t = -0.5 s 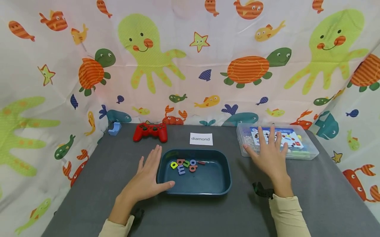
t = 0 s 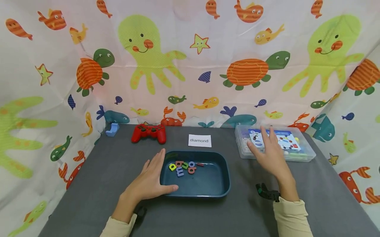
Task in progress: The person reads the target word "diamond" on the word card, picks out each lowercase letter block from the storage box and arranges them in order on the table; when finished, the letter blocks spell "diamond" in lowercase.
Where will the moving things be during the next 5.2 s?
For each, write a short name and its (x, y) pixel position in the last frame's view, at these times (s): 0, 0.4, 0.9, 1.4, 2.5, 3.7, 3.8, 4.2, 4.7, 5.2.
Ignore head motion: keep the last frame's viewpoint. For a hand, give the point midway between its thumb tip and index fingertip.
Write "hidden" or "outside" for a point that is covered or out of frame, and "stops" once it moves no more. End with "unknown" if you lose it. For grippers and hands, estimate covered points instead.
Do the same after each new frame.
red letter d block: (192, 170) (192, 170) (192, 170) (192, 170) (192, 170) (189, 172) (189, 172) (187, 169) (186, 164) (191, 157)
right hand: (255, 134) (246, 121) (213, 115) (192, 128) (190, 165) (187, 172) (187, 172) (185, 171) (187, 165) (194, 156)

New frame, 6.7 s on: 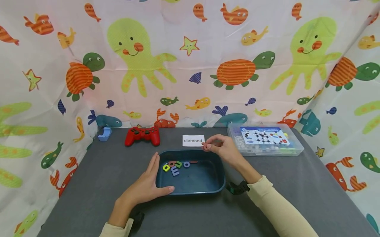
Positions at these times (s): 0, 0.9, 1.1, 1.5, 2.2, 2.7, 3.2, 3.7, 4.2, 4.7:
red letter d block: (205, 146) (228, 148) (233, 153) (238, 161) (236, 168) stops
right hand: (207, 144) (230, 149) (236, 152) (241, 160) (239, 168) (238, 167) (236, 166) (236, 168) (237, 153) (218, 138)

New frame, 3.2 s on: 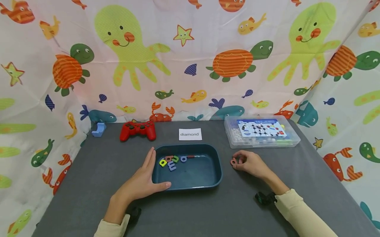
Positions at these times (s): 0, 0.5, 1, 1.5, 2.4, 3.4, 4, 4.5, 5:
red letter i block: (191, 156) (191, 156) (191, 156) (191, 156) hidden (187, 164) stops
right hand: (233, 160) (234, 162) (234, 147) (214, 133) (185, 154) (187, 161) (187, 166) stops

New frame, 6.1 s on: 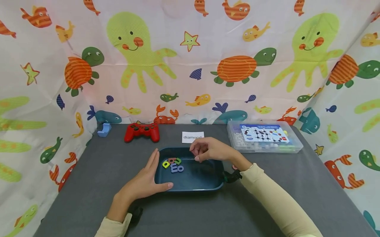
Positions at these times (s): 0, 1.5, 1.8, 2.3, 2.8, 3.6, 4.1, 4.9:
red letter i block: (195, 157) (232, 160) (238, 161) (245, 164) (242, 165) stops
right hand: (194, 155) (231, 158) (238, 159) (244, 164) stops

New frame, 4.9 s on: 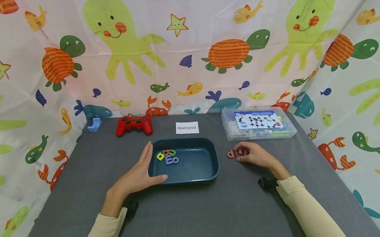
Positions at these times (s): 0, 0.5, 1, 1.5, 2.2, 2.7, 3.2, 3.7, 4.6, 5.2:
right hand: (236, 155) (236, 155) (236, 155) (236, 154) (237, 153) (235, 154) (236, 151) (219, 123) (169, 138) (164, 147)

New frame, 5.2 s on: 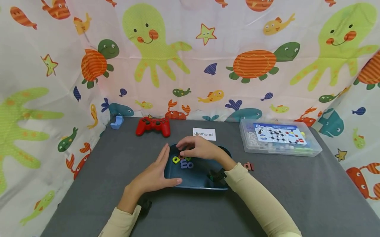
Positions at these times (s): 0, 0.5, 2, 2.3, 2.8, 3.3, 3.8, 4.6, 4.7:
yellow letter a block: (176, 159) (176, 159) (177, 158) (182, 153) (187, 152) (190, 150) (206, 141) (230, 144) (232, 146)
right hand: (181, 150) (177, 158) (178, 159) (182, 153) (187, 151) (190, 149) (206, 139) (228, 145) (230, 146)

